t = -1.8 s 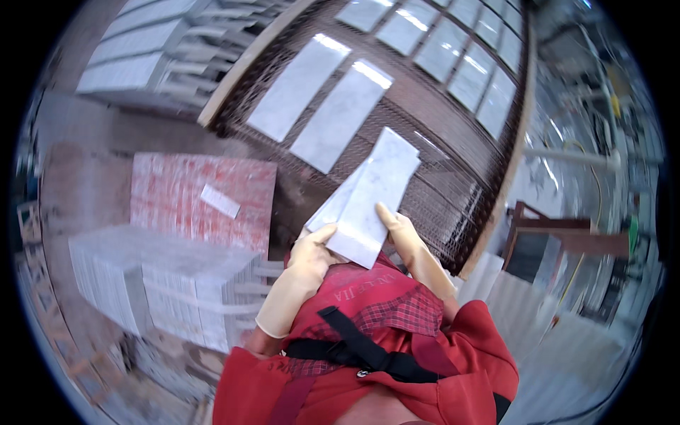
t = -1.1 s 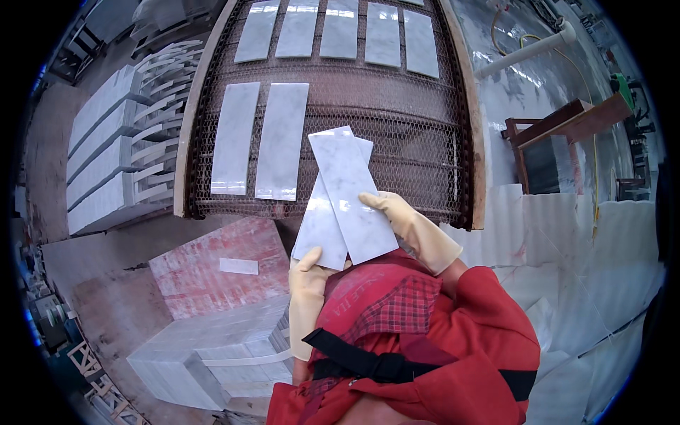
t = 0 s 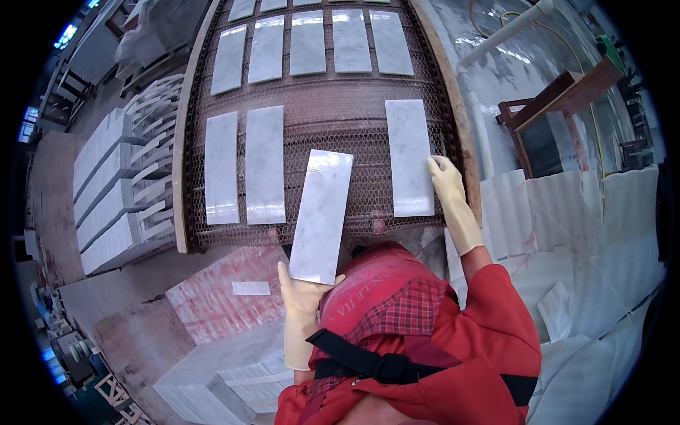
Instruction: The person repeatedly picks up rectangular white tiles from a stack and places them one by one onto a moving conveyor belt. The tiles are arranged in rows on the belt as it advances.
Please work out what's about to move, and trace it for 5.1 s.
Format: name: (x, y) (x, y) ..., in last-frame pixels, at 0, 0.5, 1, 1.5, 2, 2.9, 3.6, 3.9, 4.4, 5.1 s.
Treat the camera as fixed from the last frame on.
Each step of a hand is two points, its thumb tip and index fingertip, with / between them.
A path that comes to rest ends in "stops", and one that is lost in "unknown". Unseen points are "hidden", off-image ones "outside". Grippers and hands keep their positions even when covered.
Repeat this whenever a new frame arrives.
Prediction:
white marble tile: (321, 217) (333, 216) (352, 210) (374, 166) (363, 150) stops
white marble tile: (300, 232) (302, 235) (314, 235) (311, 180) (312, 152) stops
left hand: (287, 264)/(308, 247) (303, 265)/(317, 251) (314, 257)/(322, 242) (306, 220)/(310, 204) (310, 190)/(320, 179) (300, 228)/(308, 216) (288, 279)/(296, 265) (287, 278)/(294, 264) (292, 276)/(298, 263) (247, 189)/(224, 178)
right hand: (429, 159)/(432, 158) (339, 233)/(338, 239) (358, 217)/(350, 217) (379, 180)/(377, 176) (364, 164)/(365, 161) (402, 140)/(404, 124) (388, 153)/(406, 129) (387, 153)/(408, 127) (388, 148)/(407, 124) (411, 175)/(414, 154)

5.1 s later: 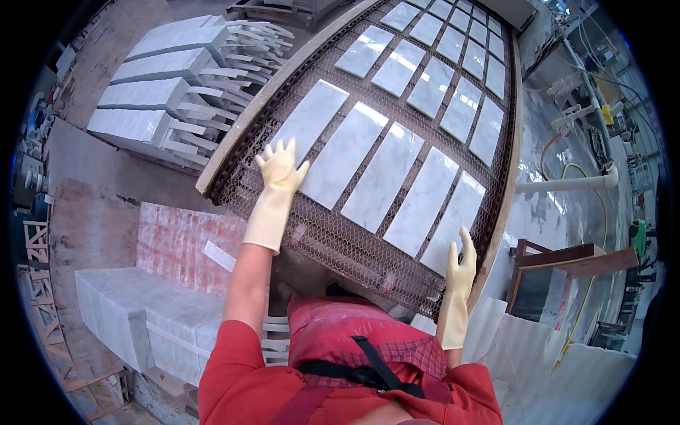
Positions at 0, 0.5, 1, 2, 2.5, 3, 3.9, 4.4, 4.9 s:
left hand: (305, 164)/(291, 140) (297, 171)/(284, 142) (340, 195)/(334, 167) (333, 199)/(330, 177) (275, 320)/(262, 309) (198, 362)/(188, 363) (135, 361)/(141, 362) (136, 363)/(140, 363) (145, 374)/(152, 374)
right hand: (455, 245)/(466, 229) (443, 244)/(451, 227) (421, 241)/(427, 223) (392, 243)/(394, 224) (274, 254)/(264, 238) (203, 319)/(196, 309) (123, 312)/(130, 299) (133, 324)/(142, 315) (131, 322)/(131, 319)

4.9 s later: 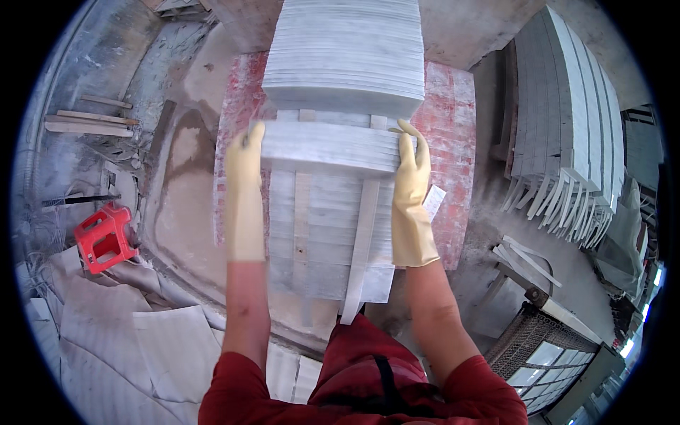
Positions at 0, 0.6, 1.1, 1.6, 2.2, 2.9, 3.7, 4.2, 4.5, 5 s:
small stack of white marble tiles: (329, 147) (320, 163) (346, 215) (422, 358) (483, 386) (481, 386) (472, 385) (475, 392) stops
left hand: (259, 124)/(257, 127) (257, 154)/(267, 140) (260, 202)/(268, 193) (345, 330)/(348, 325) (444, 335)/(439, 336) (442, 339)/(440, 341) (456, 344)/(451, 348) (465, 353)/(455, 354) (467, 360)/(456, 362) (468, 362)/(459, 364)
right hand: (406, 136)/(402, 126) (422, 137)/(396, 126) (436, 170)/(413, 171) (464, 319)/(445, 316) (519, 381)/(507, 371) (512, 382)/(504, 374) (451, 379)/(437, 369) (460, 384)/(456, 368) (464, 389)/(462, 376) (466, 387)/(461, 374)

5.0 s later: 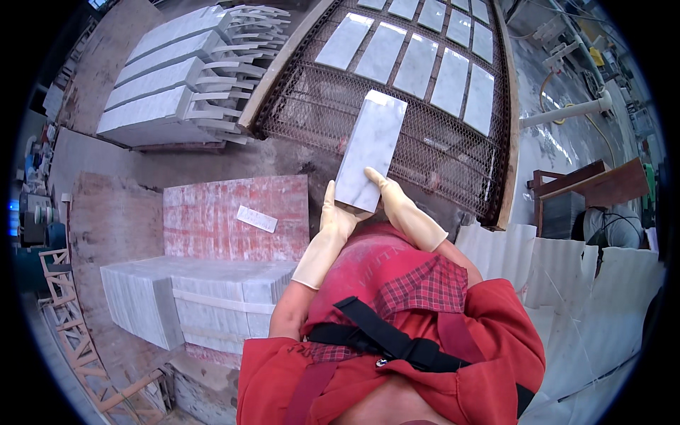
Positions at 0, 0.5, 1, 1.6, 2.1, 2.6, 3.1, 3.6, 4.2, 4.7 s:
small stack of white marble tiles: (370, 152) (369, 149) (355, 156) (364, 146) (365, 143) (365, 144) (355, 144) (359, 148) (364, 142) (361, 140)
white marble tile: hidden (371, 150) (380, 151) (455, 186) (454, 192) (478, 185) stops
white marble tile: hidden hidden hidden hidden hidden hidden (373, 146) (401, 153) (426, 169) (419, 168)
left hand: (329, 182)/(351, 180) (335, 182)/(350, 176) (338, 183)/(343, 181) (333, 182)/(341, 181) (333, 176)/(342, 178) (326, 174)/(343, 169) (341, 182)/(346, 177) (345, 188)/(343, 183) (343, 185)/(346, 181) (337, 183)/(347, 184)
right hand: (367, 170)/(359, 176) (372, 179)/(374, 193) (394, 171)/(382, 175) (469, 205)/(461, 210) (467, 209)/(455, 217) (407, 183)/(401, 188) (382, 170)/(376, 178) (428, 171)/(416, 182) (439, 191)/(428, 198) (428, 197)/(425, 199)

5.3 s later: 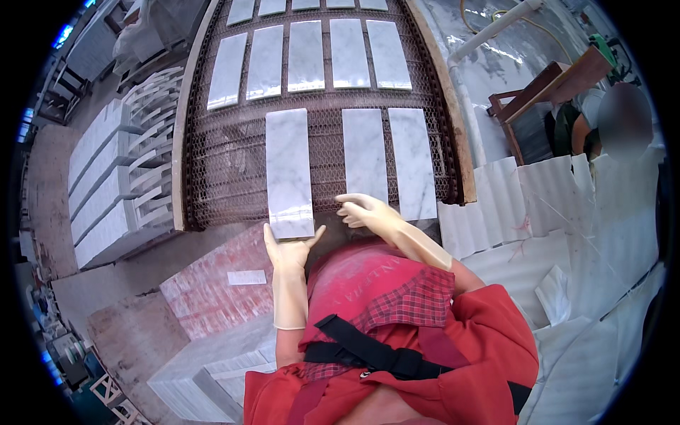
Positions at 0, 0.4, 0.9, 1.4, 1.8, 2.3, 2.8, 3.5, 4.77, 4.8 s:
small stack of white marble tiles: (289, 172) (276, 191) (288, 219) (297, 177) (298, 179) (295, 191) (293, 189) (290, 162) stops
white marble tile: hidden (301, 176) (296, 187) (225, 190) (223, 197) (228, 187) stops
left hand: (265, 226)/(286, 211) (286, 233)/(290, 225) (310, 254)/(309, 243) (297, 247)/(309, 243) (295, 248)/(312, 243) (274, 244)/(302, 231) (273, 233)/(291, 222) (285, 239)/(294, 231) (284, 239)/(284, 230) (286, 240)/(284, 230)
right hand: (347, 203)/(340, 199) (313, 197)/(310, 199) (311, 198)/(306, 203) (231, 206)/(229, 203) (234, 216)/(236, 215) (316, 205)/(318, 187) (307, 214)/(318, 198) (308, 208)/(308, 211) (307, 212)/(304, 221) (308, 212)/(304, 221)

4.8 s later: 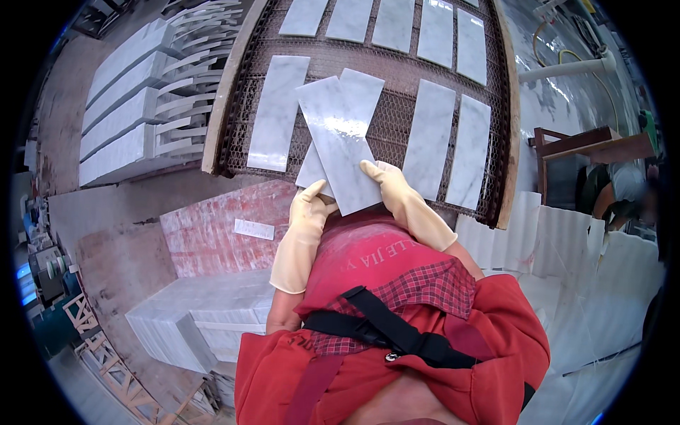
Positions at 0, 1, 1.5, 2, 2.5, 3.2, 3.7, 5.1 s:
small stack of white marble tiles: (354, 106) (354, 100) (345, 130) (343, 130) (344, 129) (351, 125) (344, 123) (307, 204)
white marble tile: (339, 146) (345, 153) (338, 178) (335, 180) (335, 183) (334, 176) (334, 174) (372, 143)
left hand: (328, 184)/(326, 173) (301, 166)/(318, 163) (289, 197)/(309, 189) (286, 197)/(309, 186) (282, 197)/(304, 187) (292, 195)/(312, 183) (285, 195)/(308, 179) (265, 239)/(285, 229)
right hand: (362, 161)/(353, 169) (368, 171)/(361, 178) (359, 198)/(354, 206) (354, 201)/(349, 209) (351, 203)/(343, 211) (351, 199)/(343, 208) (350, 197)/(342, 206) (387, 160)/(380, 168)

